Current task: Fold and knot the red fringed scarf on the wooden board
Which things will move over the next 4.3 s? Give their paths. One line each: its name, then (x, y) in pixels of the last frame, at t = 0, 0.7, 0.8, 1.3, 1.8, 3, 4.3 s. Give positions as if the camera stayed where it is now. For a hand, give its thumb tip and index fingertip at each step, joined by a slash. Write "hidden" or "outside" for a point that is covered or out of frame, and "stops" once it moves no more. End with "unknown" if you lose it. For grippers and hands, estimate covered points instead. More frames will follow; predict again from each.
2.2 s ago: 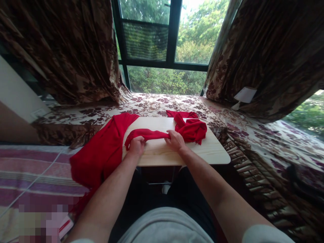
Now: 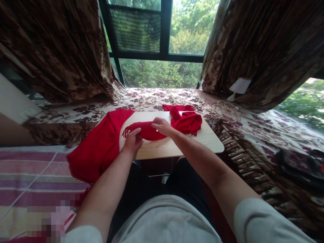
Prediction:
red fringed scarf: (175, 124) (164, 131) (164, 133) (165, 137) (164, 132) (166, 137) (166, 130)
left hand: (142, 129)/(141, 125) (118, 117)/(134, 116) (122, 115)/(133, 114) (155, 131)/(155, 125) (145, 125)/(146, 122) (158, 132)/(156, 132) (141, 127)/(139, 127)
right hand: (151, 125)/(153, 126) (154, 121)/(156, 119) (154, 124)/(154, 122) (152, 127)/(151, 127) (165, 128)/(167, 126) (166, 131)/(165, 128) (177, 128)/(177, 127)

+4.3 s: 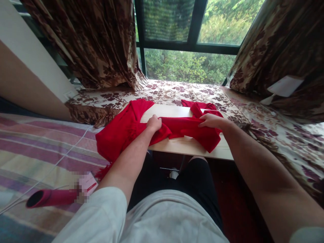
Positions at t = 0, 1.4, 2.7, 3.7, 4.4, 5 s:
red fringed scarf: (185, 126) (181, 121) (186, 132) (183, 124) (183, 121) (185, 114)
right hand: (198, 127)/(198, 126) (202, 122)/(198, 119) (190, 121)/(190, 122) unknown

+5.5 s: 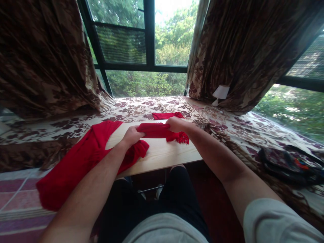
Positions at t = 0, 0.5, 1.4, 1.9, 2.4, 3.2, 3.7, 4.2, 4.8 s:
red fringed scarf: (149, 130) (148, 129) (146, 124) (157, 135) (146, 134) (147, 133) (149, 136) (144, 136) (148, 134)
left hand: (145, 134)/(147, 130) (139, 131)/(139, 128) (135, 129)/(132, 128) (155, 132)/(153, 133) (156, 135)/(157, 132) (149, 136)/(153, 133) (148, 134)/(153, 131) (156, 139)/(158, 136) (149, 135)/(153, 132)
right hand: (171, 130)/(170, 131) (173, 134)/(171, 131) (179, 119)/(176, 118) (167, 126)/(168, 124) (161, 126)/(162, 126) (162, 127)/(162, 129) (163, 132)/(163, 133) (162, 131)/(161, 133) (163, 128)/(163, 130)

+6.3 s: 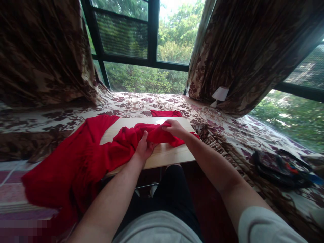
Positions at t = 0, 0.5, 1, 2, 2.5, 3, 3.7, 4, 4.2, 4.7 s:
red fringed scarf: (142, 130) (144, 131) (157, 124) (158, 118) (159, 122) (164, 131) (149, 132) (152, 130) (151, 132) (148, 127)
left hand: (148, 132)/(154, 130) (154, 135)/(156, 130) (154, 114)/(155, 114) (154, 117)/(157, 112) (151, 115)/(155, 110) (166, 122)/(169, 122) (177, 139)/(177, 138) (169, 148)/(165, 149) (137, 131)/(136, 134) (126, 140)/(125, 132)
right hand: (162, 128)/(163, 127) (162, 128)/(163, 124) (166, 111)/(166, 112) (174, 114)/(174, 118) (183, 133)/(176, 127) (182, 128)/(171, 128) (178, 122)/(173, 130) (178, 122)/(177, 121) (186, 124)/(186, 123) (148, 143)/(145, 135)

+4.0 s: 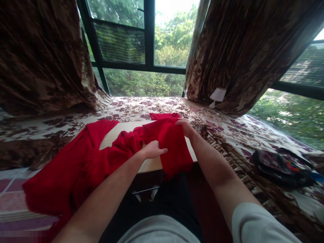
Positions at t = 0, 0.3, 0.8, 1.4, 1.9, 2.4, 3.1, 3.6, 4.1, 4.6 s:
red fringed scarf: (150, 133) (150, 135) (146, 130) (157, 127) (159, 122) (155, 124) (163, 123) (162, 121) (161, 120) (158, 122)
left hand: (167, 150)/(164, 152) (136, 134)/(135, 138) (125, 144)/(124, 136) (125, 142)/(123, 138) (131, 140)/(122, 140) unknown
right hand: (175, 124)/(175, 123) (185, 126)/(184, 125) (147, 146)/(144, 138) (143, 138)/(142, 134) (153, 129)/(154, 128) (153, 129)/(155, 126) (145, 125)/(148, 125) (146, 126)/(148, 122) (145, 126)/(146, 123) (145, 135)/(143, 131)

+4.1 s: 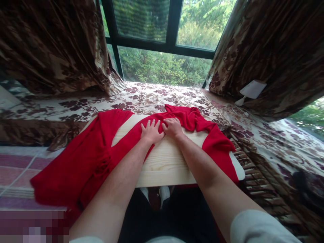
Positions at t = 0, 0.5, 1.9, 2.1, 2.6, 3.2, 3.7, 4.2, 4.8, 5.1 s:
left hand: (164, 131)/(160, 121) (139, 136)/(138, 129) (156, 147)/(154, 134) (158, 151)/(153, 134) (157, 151)/(154, 138) (153, 119)/(149, 116) (154, 114)/(154, 112) (164, 127)/(164, 127) (170, 138)/(169, 128) (170, 138)/(169, 129)
right hand: (163, 123)/(164, 119) (163, 135)/(161, 129) (158, 152)/(157, 139) (158, 148)/(157, 138) (159, 144)/(161, 134) (160, 133)/(162, 123) (159, 135)/(158, 126) (159, 135)/(159, 131) (171, 115)/(169, 108) (171, 115)/(170, 113)

